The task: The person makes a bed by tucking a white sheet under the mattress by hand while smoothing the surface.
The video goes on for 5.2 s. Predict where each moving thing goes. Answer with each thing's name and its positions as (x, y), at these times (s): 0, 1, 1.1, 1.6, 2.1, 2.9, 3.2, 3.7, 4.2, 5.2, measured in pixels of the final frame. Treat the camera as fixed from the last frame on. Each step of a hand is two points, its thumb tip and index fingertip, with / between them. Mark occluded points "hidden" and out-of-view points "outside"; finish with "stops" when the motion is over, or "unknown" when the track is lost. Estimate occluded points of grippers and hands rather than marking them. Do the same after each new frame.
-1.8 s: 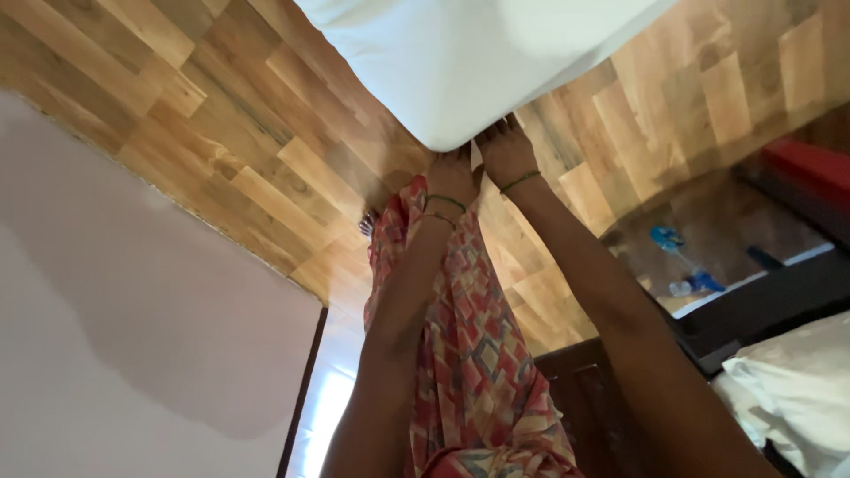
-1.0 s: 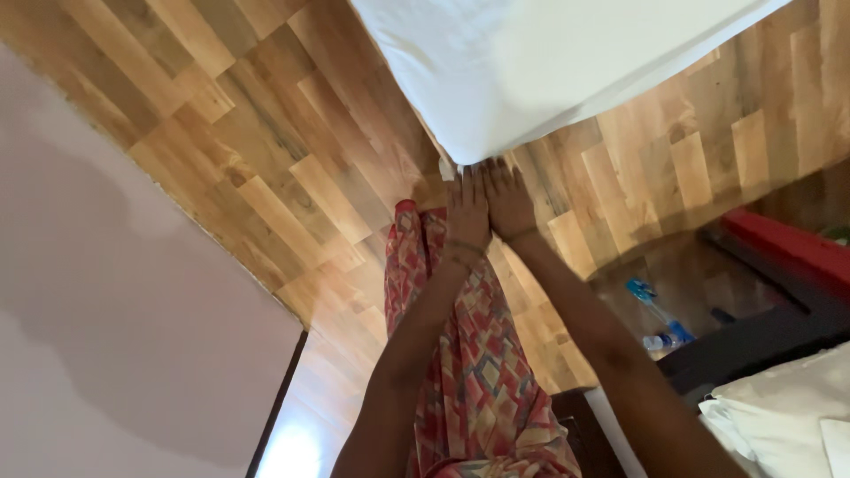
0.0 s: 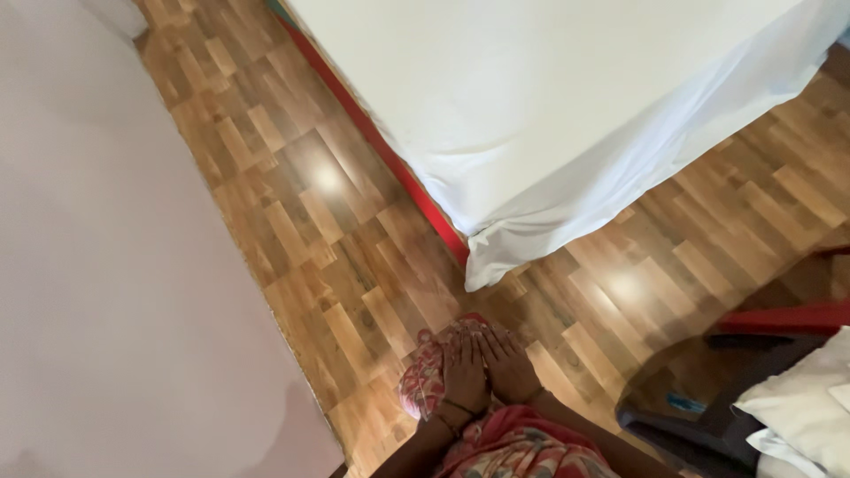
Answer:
white bed sheet: (545, 100) (545, 100) (545, 100) (545, 100) (545, 100) (545, 100) (545, 100) (545, 100) (545, 100) (553, 184)
left hand: (486, 373)/(472, 335) (618, 344)/(608, 305) (629, 339)/(618, 297) (639, 309)/(628, 276) (625, 254)/(615, 221) (659, 213)/(633, 187) (669, 219)/(633, 198) (662, 264)/(624, 242) (657, 325)/(620, 300) (515, 274)/(514, 270)
right hand: (485, 368)/(480, 336) (616, 345)/(618, 307) (627, 344)/(628, 303) (640, 310)/(636, 273) (629, 258)/(622, 223) (655, 213)/(638, 184) (662, 217)/(640, 194) (657, 260)/(634, 237) (650, 319)/(626, 294) (546, 268)/(530, 252)

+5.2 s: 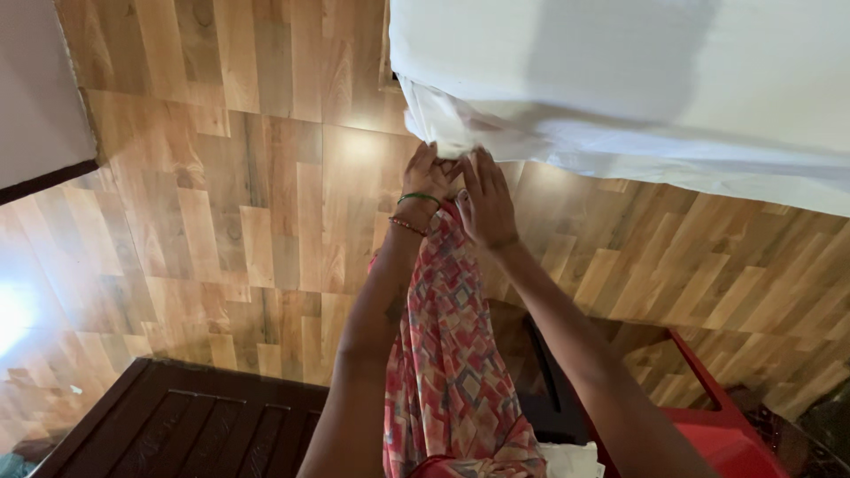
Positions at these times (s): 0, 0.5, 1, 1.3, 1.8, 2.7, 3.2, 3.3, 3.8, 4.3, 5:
white bed sheet: (618, 90) (597, 84) (612, 59) (607, 80) (601, 89) (597, 111) (594, 117) (598, 113) (613, 77) (622, 68) (559, 113)
left hand: (432, 146)/(440, 136) (424, 119)/(414, 88) (424, 121)/(428, 100) (417, 117)/(418, 83) (419, 115)/(413, 78) (410, 128)/(411, 104) (461, 107)/(459, 115) (469, 107)/(469, 108) (466, 111)/(468, 100) (442, 124)/(456, 111) (482, 121)/(471, 125)
right hand: (463, 193)/(467, 156) (434, 126)/(438, 89) (446, 133)/(434, 94) (432, 137)/(428, 86) (430, 137)/(423, 84) (424, 154)/(418, 116) (458, 184)/(479, 146) (464, 159)/(484, 122) (481, 131)/(475, 109) (481, 130)/(475, 109) (489, 183)/(509, 145)

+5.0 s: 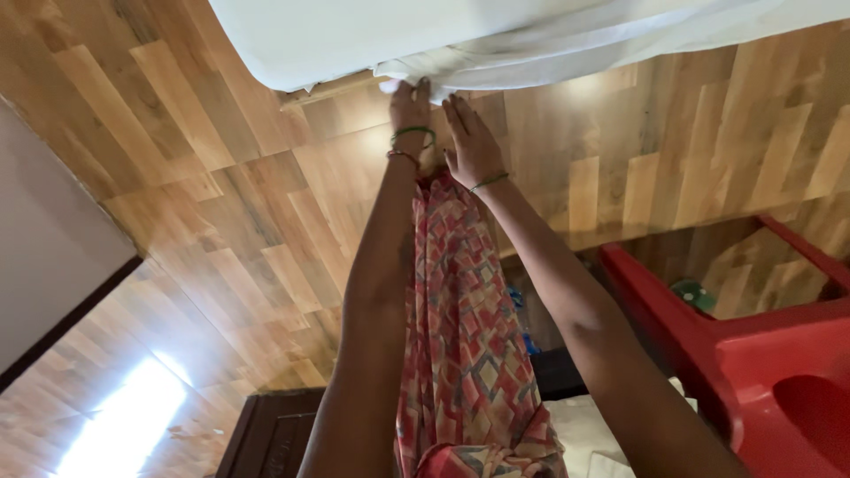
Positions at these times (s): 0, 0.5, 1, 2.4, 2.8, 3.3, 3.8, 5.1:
white bed sheet: (498, 37) (495, 15) outside outside outside outside outside outside
left hand: (427, 81)/(420, 90) (432, 90)/(432, 49) (433, 91)/(440, 74) (428, 79)/(416, 69) (447, 100)/(427, 90) (430, 98)/(411, 70) (512, 37)/(494, 45) (481, 84)/(475, 65)
right hand: (448, 149)/(448, 101) (455, 88)/(449, 54) (472, 92)/(461, 66) (440, 93)/(430, 72) (435, 86)/(429, 69) (442, 109)/(428, 71) (559, 56)/(535, 33) (511, 77)/(505, 58)

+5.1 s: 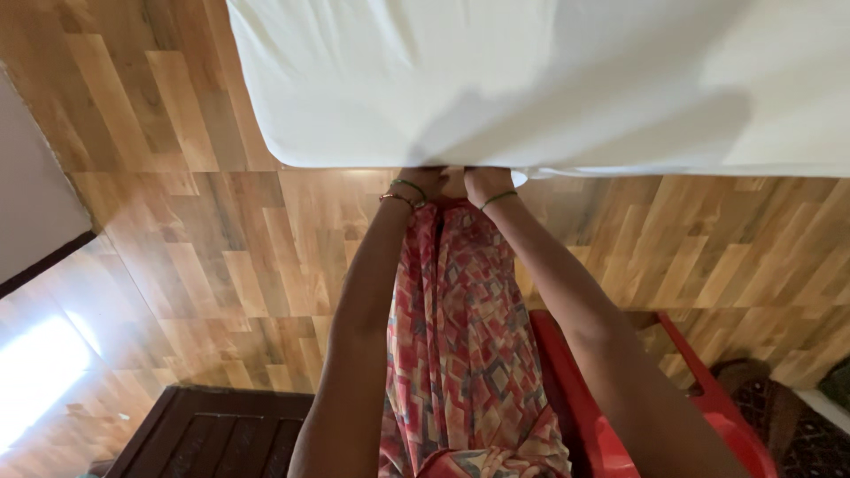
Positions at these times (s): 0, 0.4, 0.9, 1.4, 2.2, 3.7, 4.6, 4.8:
white bed sheet: (551, 85) (535, 118) (555, 125) (564, 104) (576, 53) (559, 98) (547, 99) (554, 101)
left hand: (450, 176)/(449, 158) (458, 207)/(452, 180) (516, 166)/(494, 160) (504, 183)/(497, 157) (495, 184)/(486, 171) (508, 180)/(504, 160) (507, 166)/(515, 157) (513, 197)/(529, 174)
right hand: (473, 179)/(472, 163) (471, 204)/(474, 175) (500, 201)/(525, 169) (510, 170)/(505, 150) (505, 168)/(506, 156) (535, 187)/(530, 159) (517, 206)/(537, 172) (542, 189)/(555, 163)

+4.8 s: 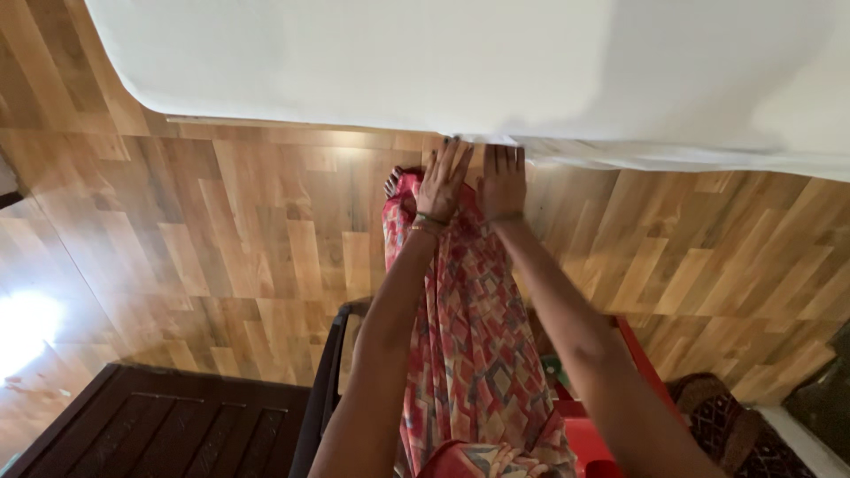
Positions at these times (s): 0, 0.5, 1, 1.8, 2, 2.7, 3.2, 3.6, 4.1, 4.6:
white bed sheet: (491, 72) (500, 75) (508, 72) (499, 64) (508, 51) (516, 76) (506, 34) (500, 31) (531, 102) (537, 94)
left hand: (451, 175)/(465, 151) (464, 164)/(470, 152) (466, 163)/(469, 144) (430, 160)/(431, 138) (428, 153)/(437, 137) (390, 155)/(374, 116) (393, 149)/(391, 148) (392, 157)/(380, 135) (455, 186)/(464, 148) (508, 154)/(517, 132)
right hand: (479, 168)/(492, 139) (492, 168)/(499, 140) (498, 160)/(495, 140) (454, 176)/(454, 136) (446, 177)/(456, 139) (421, 183)/(420, 133) (409, 166)/(397, 129) (409, 167)/(402, 131) (519, 166)/(506, 135) (534, 172)/(535, 130)

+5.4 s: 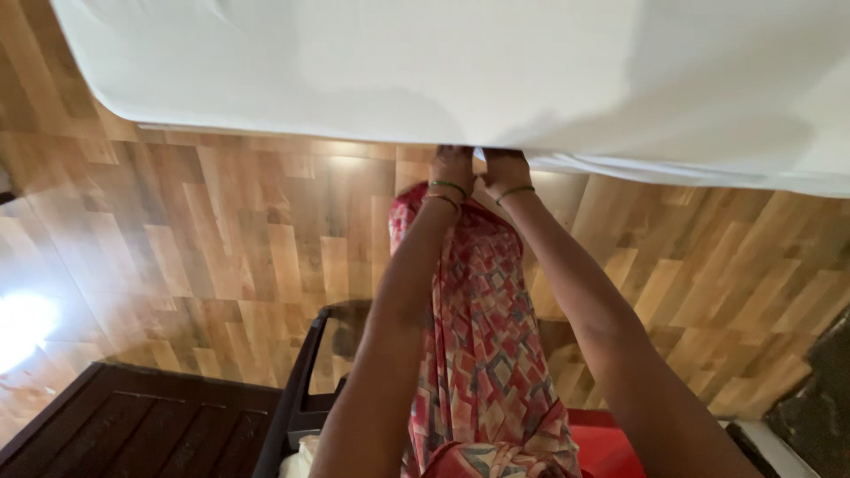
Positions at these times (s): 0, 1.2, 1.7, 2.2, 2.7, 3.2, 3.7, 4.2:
white bed sheet: (485, 77) (515, 114) (496, 78) (506, 110) (536, 117) (525, 102) (514, 65) (539, 100)
left hand: (471, 168)/(471, 145) (501, 178)/(502, 147) (479, 177)/(486, 154) (490, 192)/(489, 167) (555, 166)/(546, 154) (527, 178)/(531, 156) (531, 173)/(528, 173) (540, 196)/(541, 157)
right hand: (484, 174)/(484, 141) (512, 172)/(512, 146) (522, 169)/(510, 156) (503, 212)/(505, 185) (554, 196)/(571, 163) (556, 181)/(553, 154) (548, 173)/(544, 159) (550, 206)/(563, 169)

